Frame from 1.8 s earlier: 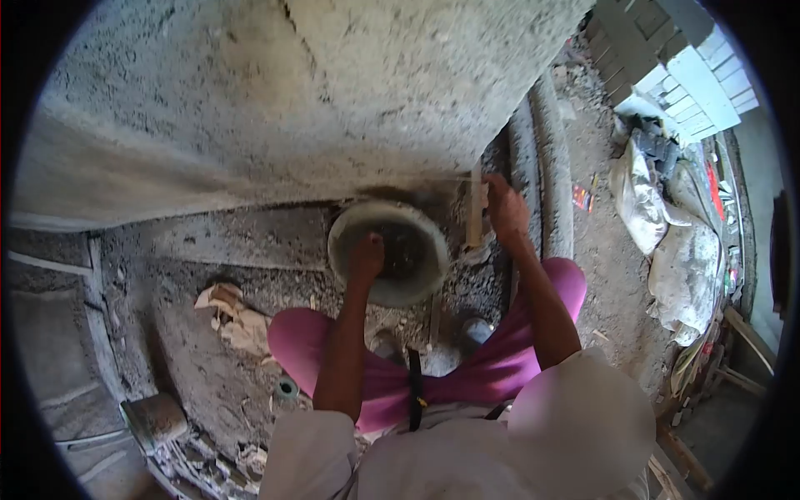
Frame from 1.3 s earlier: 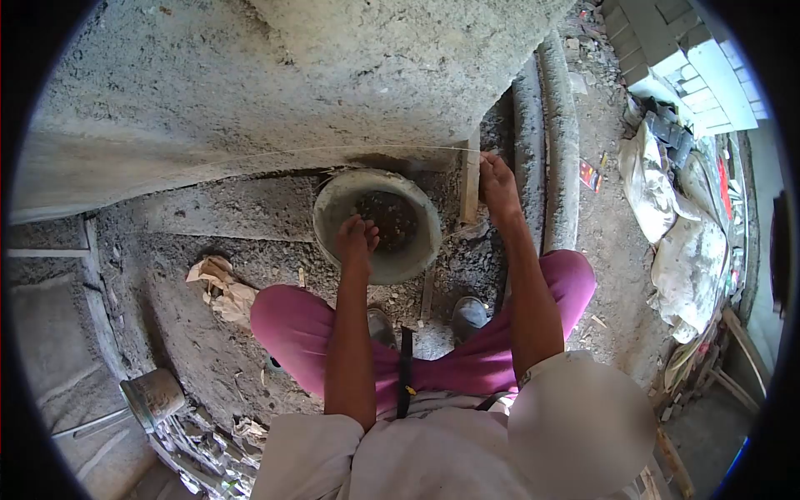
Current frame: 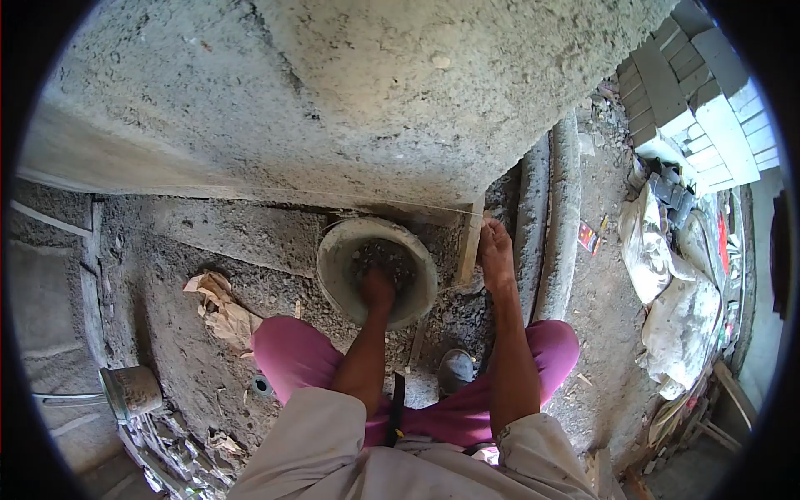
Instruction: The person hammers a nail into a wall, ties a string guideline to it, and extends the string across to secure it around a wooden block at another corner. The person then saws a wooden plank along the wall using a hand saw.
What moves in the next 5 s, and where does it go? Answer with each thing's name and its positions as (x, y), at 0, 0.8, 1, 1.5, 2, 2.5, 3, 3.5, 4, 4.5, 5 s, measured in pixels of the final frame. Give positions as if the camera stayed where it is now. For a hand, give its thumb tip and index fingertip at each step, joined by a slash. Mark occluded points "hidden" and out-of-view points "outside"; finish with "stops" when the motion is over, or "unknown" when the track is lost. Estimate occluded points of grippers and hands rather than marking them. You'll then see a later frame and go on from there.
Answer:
left hand: (389, 267)/(382, 266) (389, 271)/(383, 268) (459, 285)/(457, 275) (499, 289)/(498, 272) (424, 268)/(421, 252) (461, 247)/(460, 229) (475, 238)/(477, 241) (473, 237)/(483, 234) (486, 241)/(487, 233) (485, 234)/(492, 231) (477, 235)/(489, 231)
right hand: (481, 221)/(476, 223) (483, 221)/(476, 225) (477, 223)/(470, 227) (465, 260)/(460, 264) (442, 266)/(437, 265) (442, 283)/(442, 281) (463, 274)/(464, 269) (487, 234)/(476, 225) (492, 235)/(484, 232) (490, 247)/(486, 243) (535, 203)/(533, 206)

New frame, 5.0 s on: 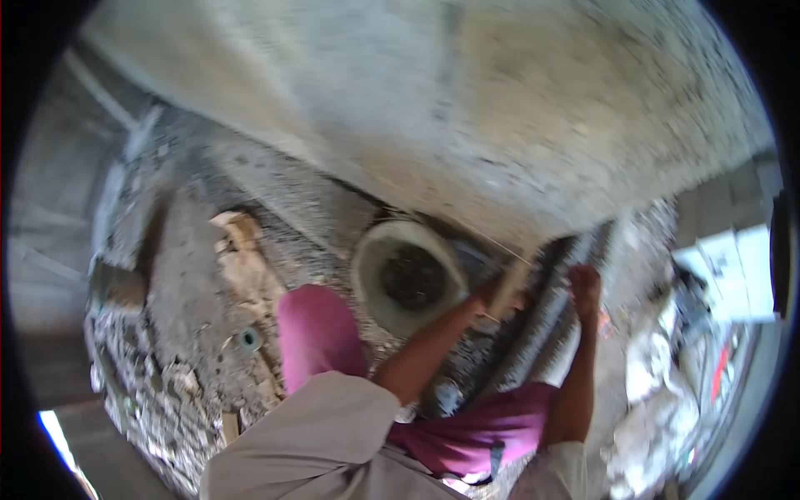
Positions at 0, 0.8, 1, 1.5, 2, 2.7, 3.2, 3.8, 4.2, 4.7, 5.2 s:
thin white guideline string: (472, 232) (471, 231) (472, 231) (468, 230) (478, 235) (479, 236) (477, 235) (477, 236) (469, 236) (511, 270) (469, 252)
left hand: (516, 280)/(526, 280) (520, 285)/(523, 273) (518, 280)/(527, 277) (522, 276)/(526, 280) (519, 289)/(523, 274) (524, 282)/(514, 278) (513, 288)/(515, 277) (513, 283)/(512, 277) (496, 285)/(499, 278) (535, 364)/(544, 366) (481, 262)/(479, 254)
right hand: (575, 271)/(572, 272) (554, 266)/(550, 258) (556, 274)/(549, 266) (536, 275)/(534, 270) (551, 271)/(544, 262) (541, 263)/(543, 262) (539, 264)/(538, 261) (537, 264)/(537, 260) (574, 303)/(575, 300) (568, 273)/(570, 269) (550, 273)/(550, 269)

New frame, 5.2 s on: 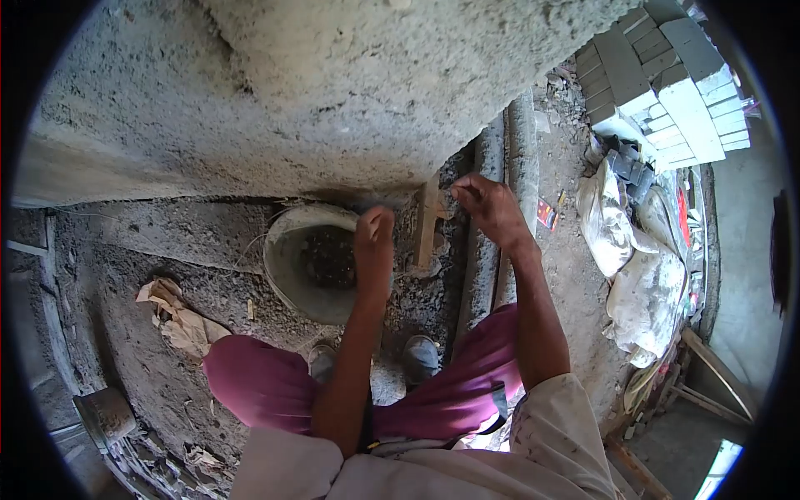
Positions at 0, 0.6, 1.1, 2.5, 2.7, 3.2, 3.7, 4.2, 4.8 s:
left hand: (380, 215)/(377, 207) (422, 195)/(429, 193) (425, 195)/(428, 192) (421, 197)/(427, 197) stops
right hand: (461, 193)/(460, 189) (448, 189)/(450, 185) (444, 190)/(445, 187) (447, 191)/(447, 187) (447, 192)/(447, 186) (462, 197)/(461, 193) (459, 189)/(459, 185) (448, 191)/(448, 187) (446, 191)/(447, 188)

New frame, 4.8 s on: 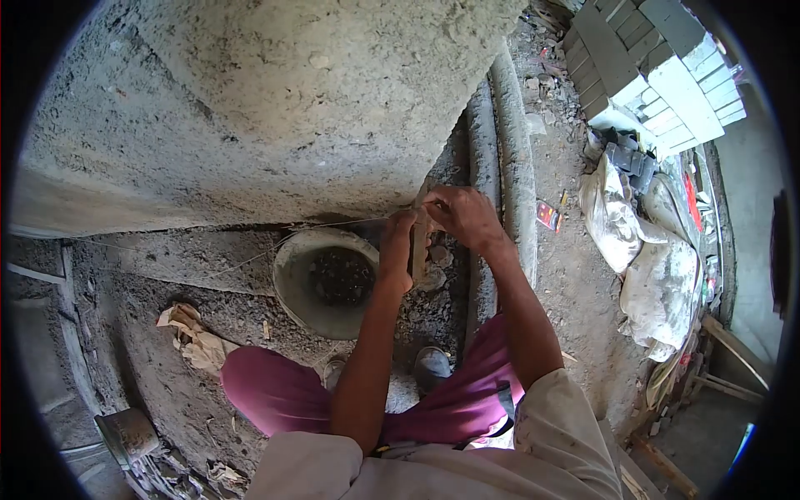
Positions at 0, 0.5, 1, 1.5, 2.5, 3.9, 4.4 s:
right hand: (430, 206)/(432, 202) (471, 215)/(472, 211) (440, 206)/(441, 200) (431, 207)/(433, 204) (441, 204)/(441, 199) (471, 208)/(471, 207) (433, 203)/(433, 201)

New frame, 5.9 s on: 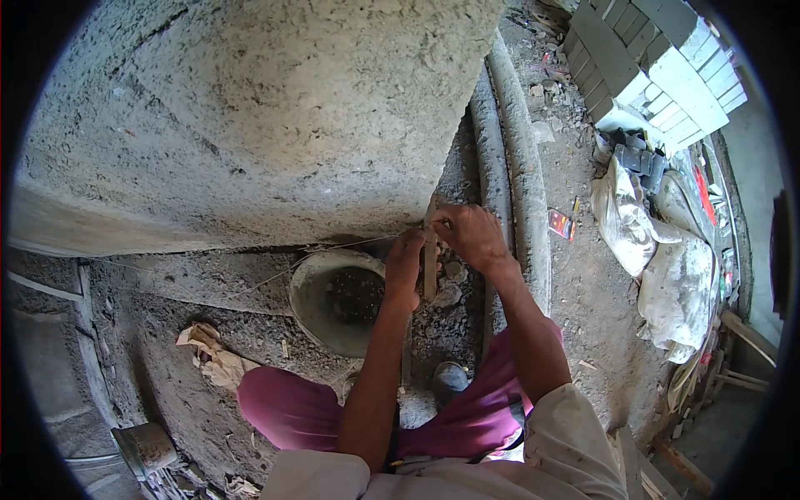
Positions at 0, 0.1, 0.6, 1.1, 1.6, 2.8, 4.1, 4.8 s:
thin white guideline string: (369, 240) (368, 240) (368, 239) (368, 241) (370, 241) (369, 242) (367, 243) (383, 287)

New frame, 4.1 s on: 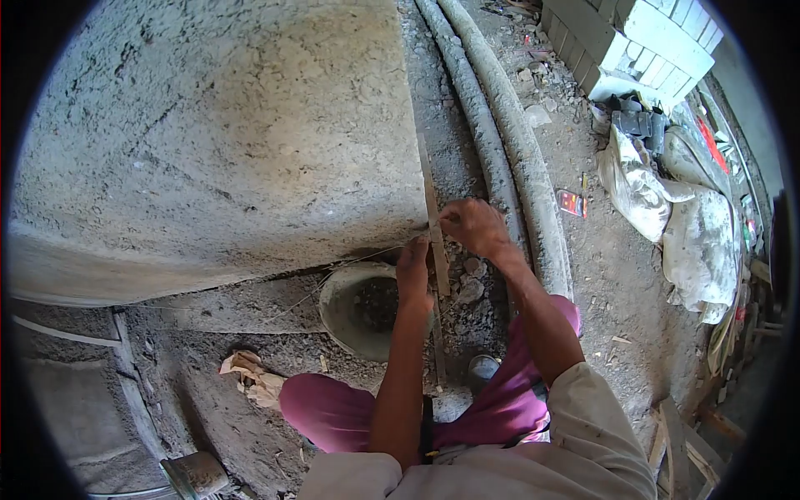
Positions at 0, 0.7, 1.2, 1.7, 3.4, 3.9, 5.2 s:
thin white guideline string: (379, 252) (397, 290) (330, 340) (316, 373) hidden hidden hidden
left hand: (422, 239)/(429, 238) (359, 314)/(366, 306) (232, 421)/(237, 414) (211, 401)/(224, 405) (218, 399)/(204, 368) unknown
right hand: (444, 225)/(444, 219) (446, 228)/(445, 226) (425, 265)/(425, 261) (450, 342)/(455, 339) (438, 472)/(441, 460) outside unknown

